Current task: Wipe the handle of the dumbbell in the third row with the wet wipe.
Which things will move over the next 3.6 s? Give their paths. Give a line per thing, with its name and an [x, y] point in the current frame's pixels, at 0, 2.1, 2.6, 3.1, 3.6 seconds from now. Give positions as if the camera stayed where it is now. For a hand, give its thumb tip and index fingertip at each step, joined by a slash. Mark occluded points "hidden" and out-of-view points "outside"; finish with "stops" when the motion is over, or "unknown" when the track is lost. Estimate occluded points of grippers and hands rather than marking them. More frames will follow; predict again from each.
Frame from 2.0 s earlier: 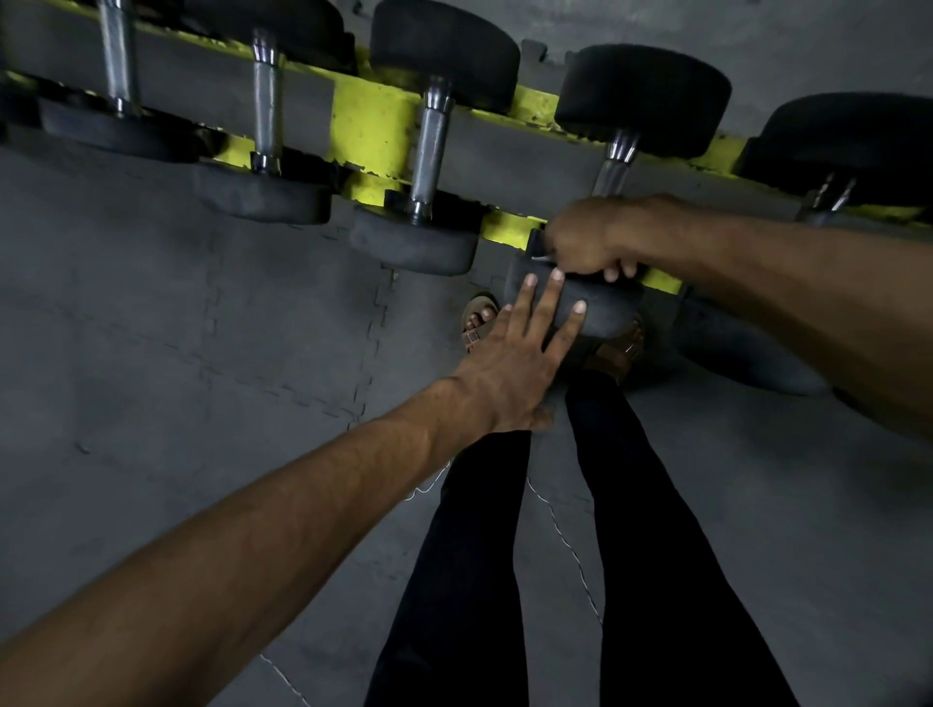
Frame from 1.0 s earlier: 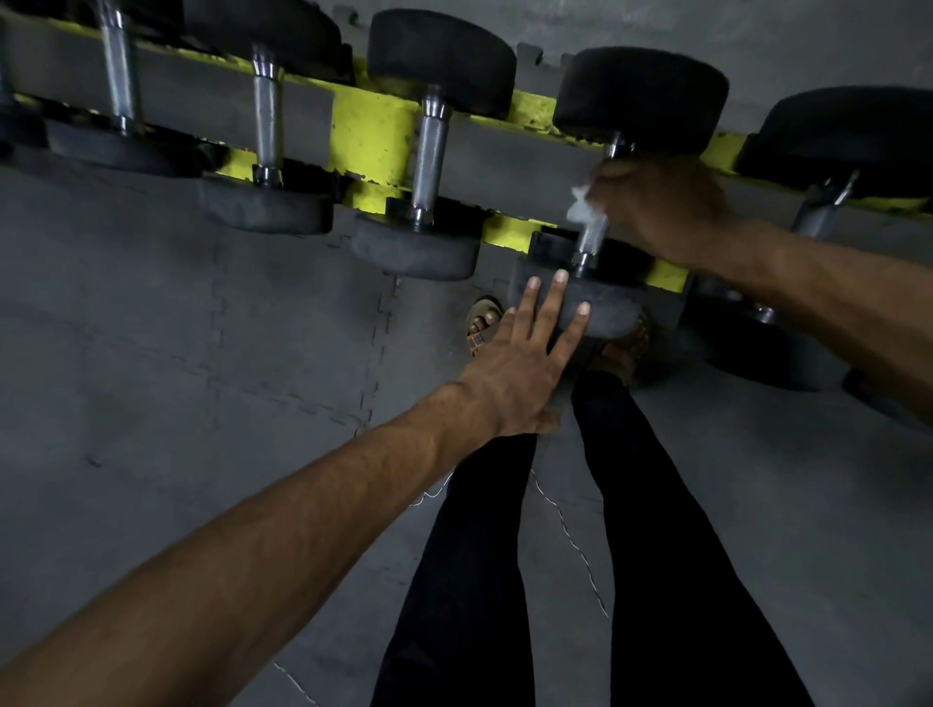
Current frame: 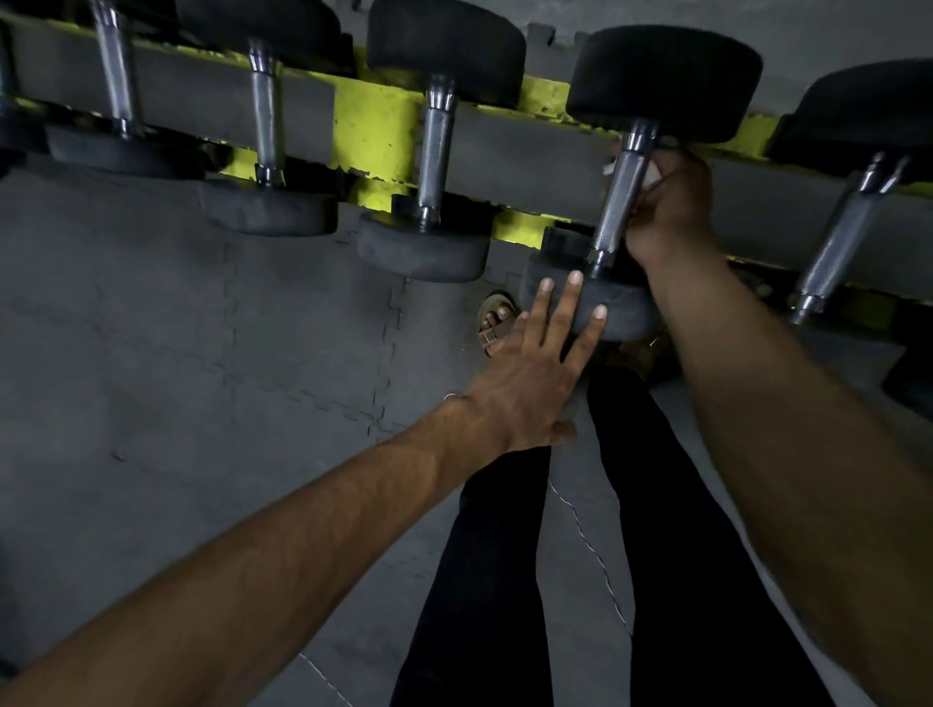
white wet wipe: [646, 172] [576, 238] [595, 223] [594, 233] [635, 209]
right hand: [643, 152]/[620, 153] [574, 246]/[601, 238] [613, 221]/[606, 215] [631, 240]/[609, 225] [625, 215]/[637, 207]

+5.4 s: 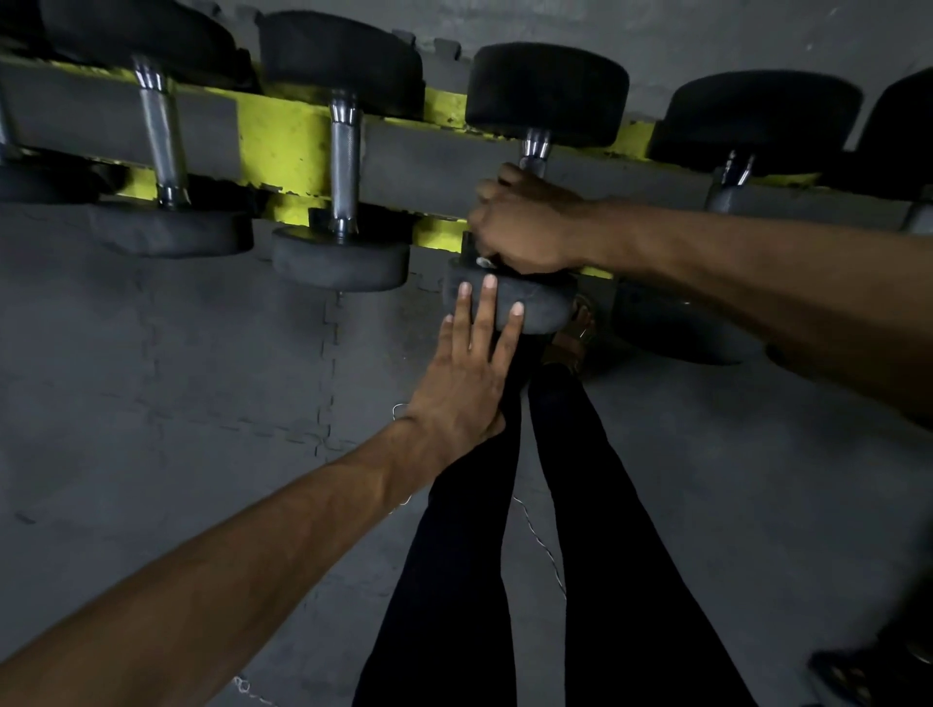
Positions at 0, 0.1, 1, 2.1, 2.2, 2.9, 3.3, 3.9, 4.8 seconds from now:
white wet wipe: hidden [493, 261] [497, 261] [513, 146] [515, 146] [503, 182] [513, 196] [681, 260] [705, 283]
left hand: [508, 402]/[508, 298] [509, 398]/[506, 300] [506, 399]/[505, 299] [506, 378]/[529, 288] [507, 379]/[530, 288] [505, 382]/[527, 288] [500, 388]/[521, 298] [625, 405]/[656, 310] [702, 431]/[744, 328]

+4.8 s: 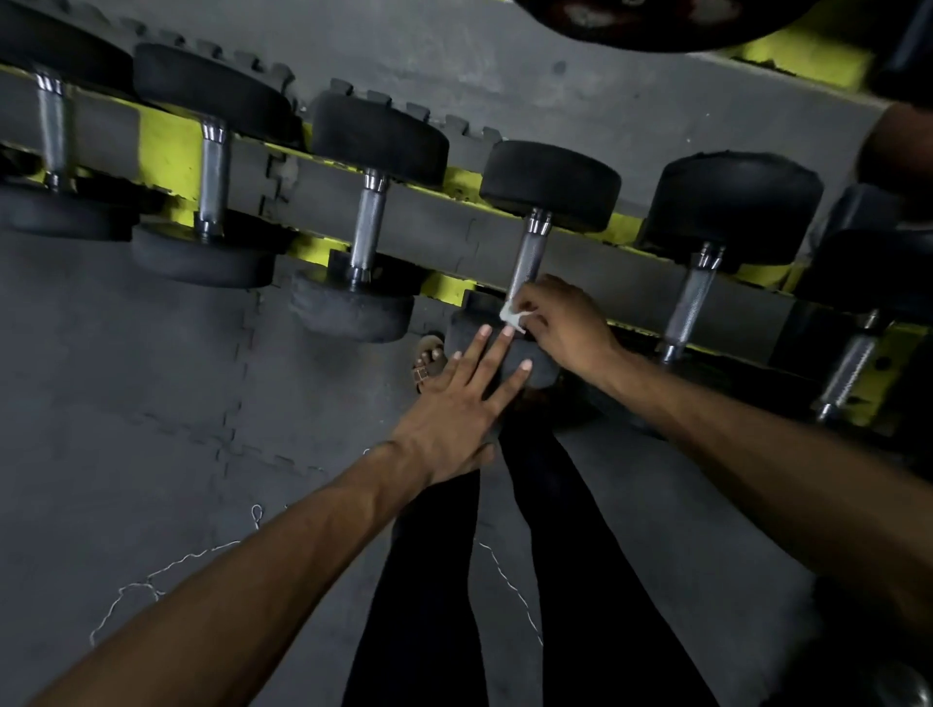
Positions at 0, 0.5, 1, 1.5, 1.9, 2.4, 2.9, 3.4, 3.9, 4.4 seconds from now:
white wet wipe: [513, 315] [515, 235] [508, 247] [483, 315] [514, 249] [534, 302] [517, 239] [524, 242] [509, 265] [512, 275]
right hand: [526, 320]/[520, 312] [540, 250]/[529, 230] [533, 253]/[526, 238] [502, 306]/[507, 310] [544, 276]/[535, 260] [536, 315]/[540, 314] [543, 233]/[528, 225] [547, 259]/[536, 231] [537, 271]/[525, 256] [539, 276]/[516, 270]

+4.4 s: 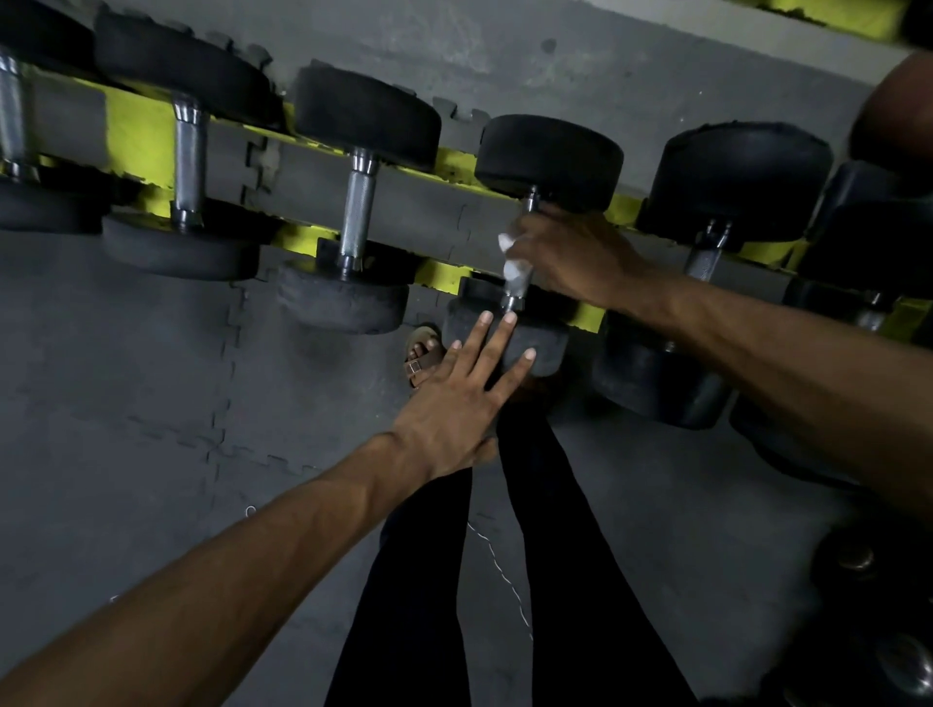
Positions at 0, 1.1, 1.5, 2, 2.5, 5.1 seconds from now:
white wet wipe: [512, 259] [516, 215] [547, 220] [495, 263] [490, 293] [483, 301]
right hand: [540, 260]/[516, 253] [548, 213]/[520, 203] [551, 222]/[542, 224] [511, 261]/[510, 257] [504, 281]/[507, 285] [500, 289]/[509, 303]

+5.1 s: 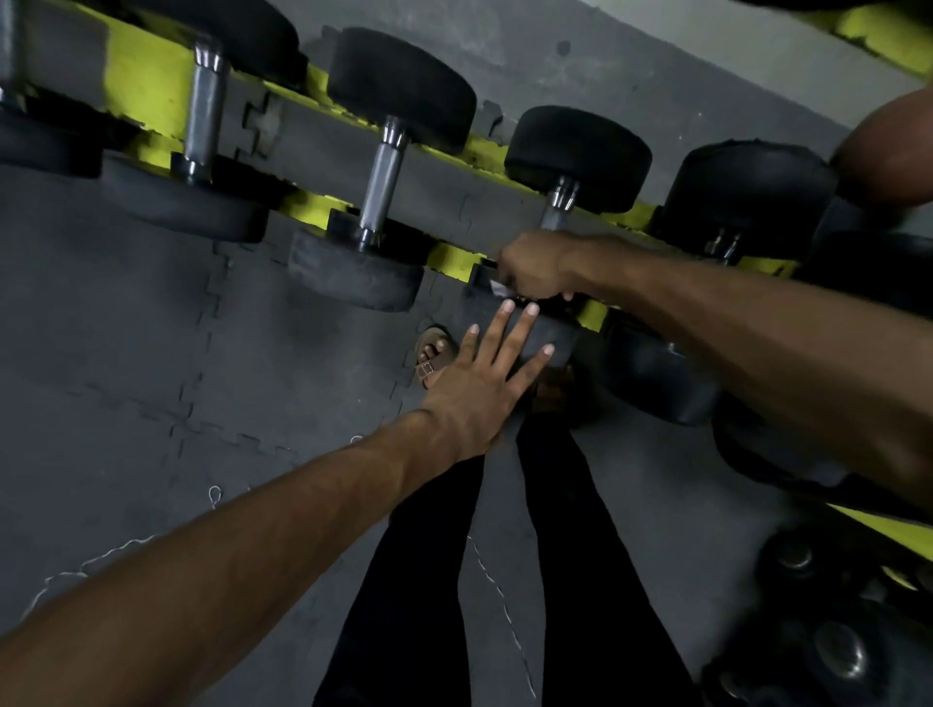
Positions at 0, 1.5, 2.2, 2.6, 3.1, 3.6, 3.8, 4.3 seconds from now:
white wet wipe: [501, 289] hidden [551, 223] [525, 269] [528, 279] [538, 253] [542, 276] [539, 195]
left hand: [496, 425]/[541, 340] [511, 432]/[548, 334] [522, 418]/[551, 333] [529, 423]/[554, 331] stops
right hand: [520, 278]/[527, 293] [562, 226]/[563, 216] [569, 234]/[561, 213] [535, 263]/[537, 257] [541, 271]/[545, 276] [560, 253]/[555, 243] [558, 282]/[554, 274] [567, 213]/[552, 201]

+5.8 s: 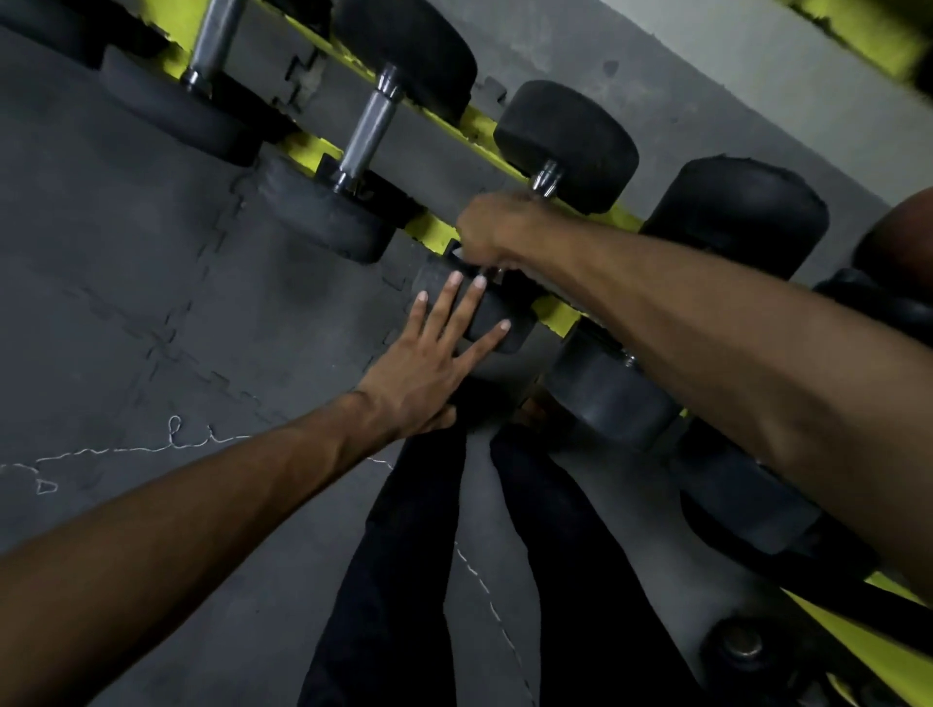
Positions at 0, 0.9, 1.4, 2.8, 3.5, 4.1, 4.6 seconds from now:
white wet wipe: [461, 255] [513, 271] [560, 194] [535, 214] [553, 209] [630, 335] [641, 343]
left hand: [456, 407]/[497, 310] [462, 412]/[497, 310] [457, 412]/[498, 310] [458, 407]/[497, 311] [469, 406]/[502, 312] [572, 461]/[618, 381] [572, 469]/[640, 393]
right hand: [466, 250]/[488, 254] [518, 273]/[506, 268] [545, 205]/[542, 201] [541, 225]/[539, 209] [544, 203]/[547, 198] [645, 339]/[630, 336] [659, 342]/[642, 334]

